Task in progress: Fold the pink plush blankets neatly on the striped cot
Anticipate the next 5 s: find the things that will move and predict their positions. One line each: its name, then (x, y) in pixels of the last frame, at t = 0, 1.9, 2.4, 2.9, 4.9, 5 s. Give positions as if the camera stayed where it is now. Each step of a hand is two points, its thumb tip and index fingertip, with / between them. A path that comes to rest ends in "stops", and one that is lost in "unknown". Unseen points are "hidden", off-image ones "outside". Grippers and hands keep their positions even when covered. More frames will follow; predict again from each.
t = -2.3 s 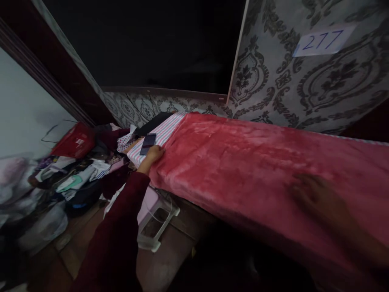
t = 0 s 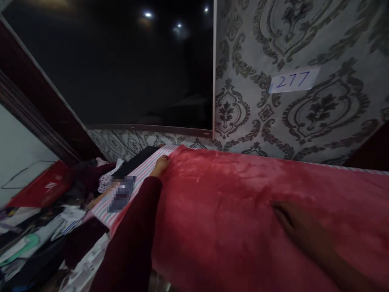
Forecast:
pink plush blanket: (304, 215) (296, 214) (296, 229) outside (308, 250) (308, 245)
left hand: (169, 161)/(169, 159) (181, 162)/(179, 157) (156, 216)/(153, 202) (171, 224)/(170, 208) (227, 233)/(224, 210) (229, 233)/(225, 210)
right hand: (276, 207)/(270, 206) (277, 208)/(271, 206) (277, 211)/(270, 208) outside unknown

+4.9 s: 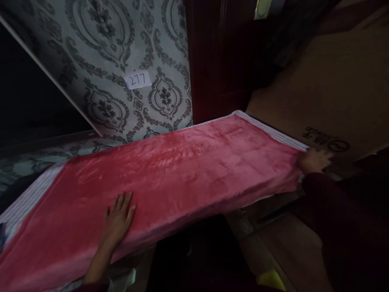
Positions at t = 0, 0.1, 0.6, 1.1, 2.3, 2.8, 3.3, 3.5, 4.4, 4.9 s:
pink plush blanket: (167, 182) (167, 180) (180, 169) stops
left hand: (130, 206)/(129, 193) (131, 205)/(130, 192) (137, 194)/(135, 185) (166, 169)/(162, 161) (163, 174)/(159, 165) unknown
right hand: (299, 149)/(304, 150) (270, 147)/(272, 141) (242, 153)/(243, 146) (241, 146)/(243, 139) (239, 130)/(240, 127) (231, 124)/(231, 122) (220, 125)/(220, 121) (220, 124)/(220, 121) (195, 168)/(192, 160) unknown

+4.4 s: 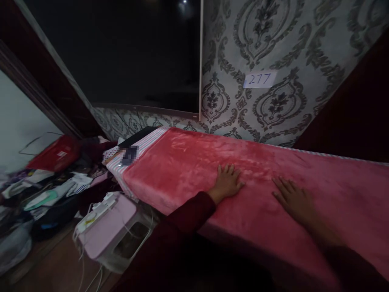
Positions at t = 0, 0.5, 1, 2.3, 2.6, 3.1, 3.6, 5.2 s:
left hand: (244, 183)/(239, 170) (166, 160)/(163, 153) (159, 158)/(156, 152) (203, 159)/(203, 152) (216, 168)/(215, 159) (212, 172)/(218, 157) unknown

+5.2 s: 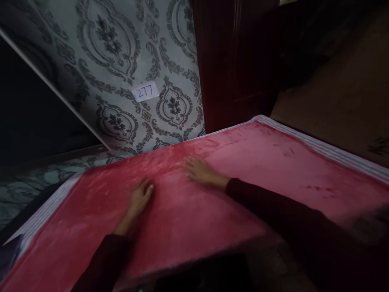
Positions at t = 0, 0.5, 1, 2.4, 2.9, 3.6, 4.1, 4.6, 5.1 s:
left hand: (150, 187)/(149, 181) (155, 182)/(152, 175) (153, 180)/(146, 171) (156, 181)/(153, 175) (157, 177)/(154, 172) (193, 202)/(191, 187) (203, 214)/(199, 196) (174, 252)/(185, 237) (137, 241)/(135, 222)
right hand: (187, 174)/(181, 166) (253, 137)/(254, 134) (199, 155)/(196, 150) (228, 149)/(227, 144) (297, 166)/(296, 157) (210, 220)/(207, 201) (312, 214)/(312, 193) (183, 223)/(181, 204) (254, 212)/(255, 196)

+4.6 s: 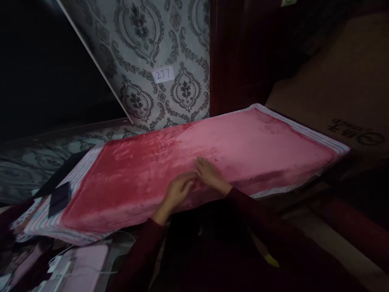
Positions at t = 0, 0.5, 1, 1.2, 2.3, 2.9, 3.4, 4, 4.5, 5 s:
left hand: (191, 181)/(196, 177) (160, 184)/(157, 174) (161, 185)/(158, 175) (161, 185)/(157, 176) (148, 176)/(153, 171) (148, 162)/(147, 156) (137, 159)/(136, 153) (142, 162)/(140, 158) (123, 157)/(113, 152) (134, 158)/(129, 152)
right hand: (194, 171)/(191, 162) (243, 166)/(245, 158) (198, 174)/(197, 161) (166, 176)/(165, 165) (157, 169)/(155, 161) (190, 129)/(190, 125) (155, 163)/(147, 158) (179, 128)/(182, 128) (130, 173)/(121, 173) (169, 134)/(170, 130)

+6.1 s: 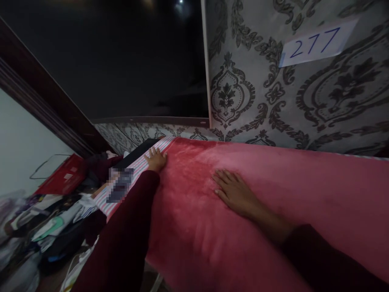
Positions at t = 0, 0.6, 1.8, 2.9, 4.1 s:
right hand: (215, 189)/(211, 176) (214, 190)/(211, 176) (218, 190)/(214, 177) (245, 288)/(238, 245) outside

